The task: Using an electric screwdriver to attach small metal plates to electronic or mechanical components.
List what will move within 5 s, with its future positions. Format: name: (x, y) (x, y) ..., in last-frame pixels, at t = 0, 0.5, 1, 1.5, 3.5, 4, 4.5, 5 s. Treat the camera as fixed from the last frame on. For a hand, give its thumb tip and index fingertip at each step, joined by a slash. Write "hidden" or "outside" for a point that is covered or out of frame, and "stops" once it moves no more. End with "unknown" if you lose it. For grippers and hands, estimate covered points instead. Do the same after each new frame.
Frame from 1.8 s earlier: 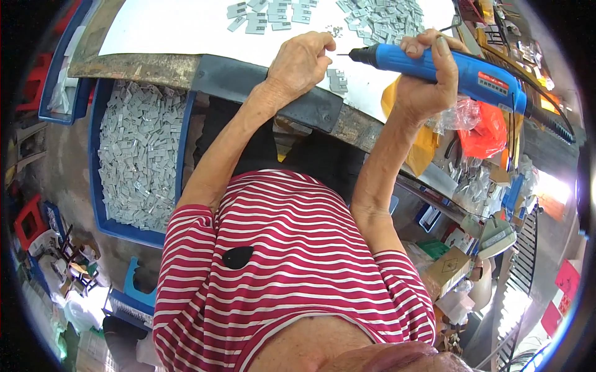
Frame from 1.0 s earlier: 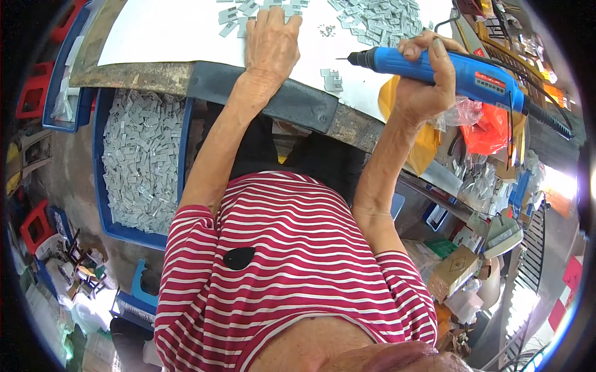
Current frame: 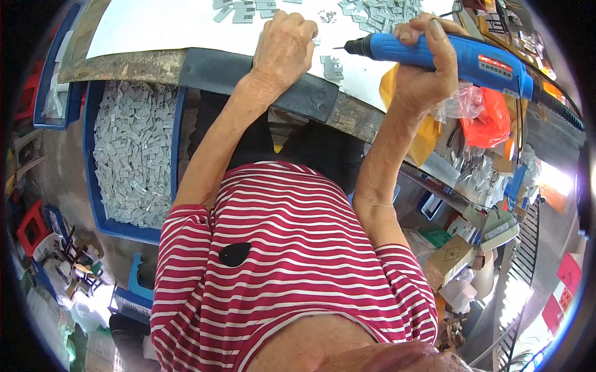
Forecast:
blue electric screwdriver: (447, 58) (424, 21) (416, 16) (408, 12) (448, 40) (442, 33) (431, 21) (443, 46)
small gray metal plate: (316, 42) (316, 43) (317, 43) (317, 43) (317, 44) (336, 61) (337, 62) (332, 61)
left hand: (310, 41)/(310, 35) (313, 42)/(309, 35) (312, 42)/(310, 35) (310, 41)/(311, 34) (320, 44)/(313, 37) (328, 57)/(329, 51) (328, 57)/(330, 55) (325, 38)/(321, 23)
right hand: (437, 33)/(439, 22) outside unknown

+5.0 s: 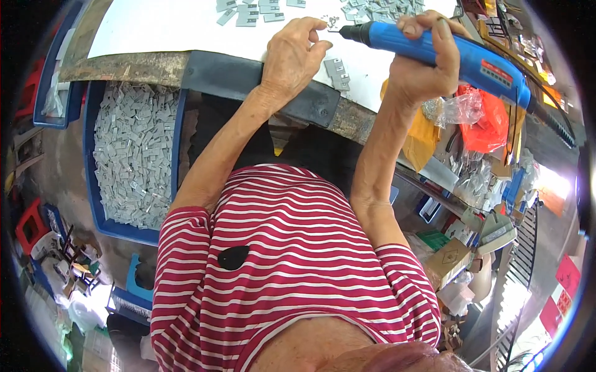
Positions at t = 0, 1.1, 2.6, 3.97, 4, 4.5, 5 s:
blue electric screwdriver: (445, 54) (447, 60) (450, 66) (454, 72) stops
left hand: (327, 43)/(324, 27) (332, 45)/(327, 39) (330, 48)/(323, 44) (322, 48)/(322, 40) (320, 46)/(321, 39) (274, 26)/(278, 16) (278, 27)/(283, 14)
right hand: (443, 31)/(444, 22) (448, 39)/(452, 31) (453, 46)/(455, 36) (456, 50)/(459, 39) (458, 52)/(460, 40) (455, 52)/(459, 43) (453, 54)/(458, 44)

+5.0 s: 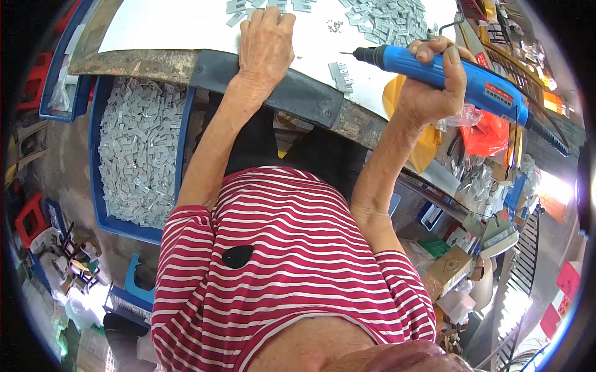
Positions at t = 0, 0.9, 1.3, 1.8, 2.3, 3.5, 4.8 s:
blue electric screwdriver: (451, 74) (448, 74) (451, 68) (422, 21) (399, 7) (390, 5) (391, 15)
left hand: (285, 30)/(289, 18) (291, 27)/(290, 23) (312, 40)/(310, 35) (315, 44)/(309, 37) (317, 43)/(310, 37) (309, 39)/(307, 37) (310, 38)/(308, 38)
right hand: (450, 55)/(455, 45) (449, 54)/(452, 45) (447, 46)/(450, 39) outside outside outside (341, 5)/outside

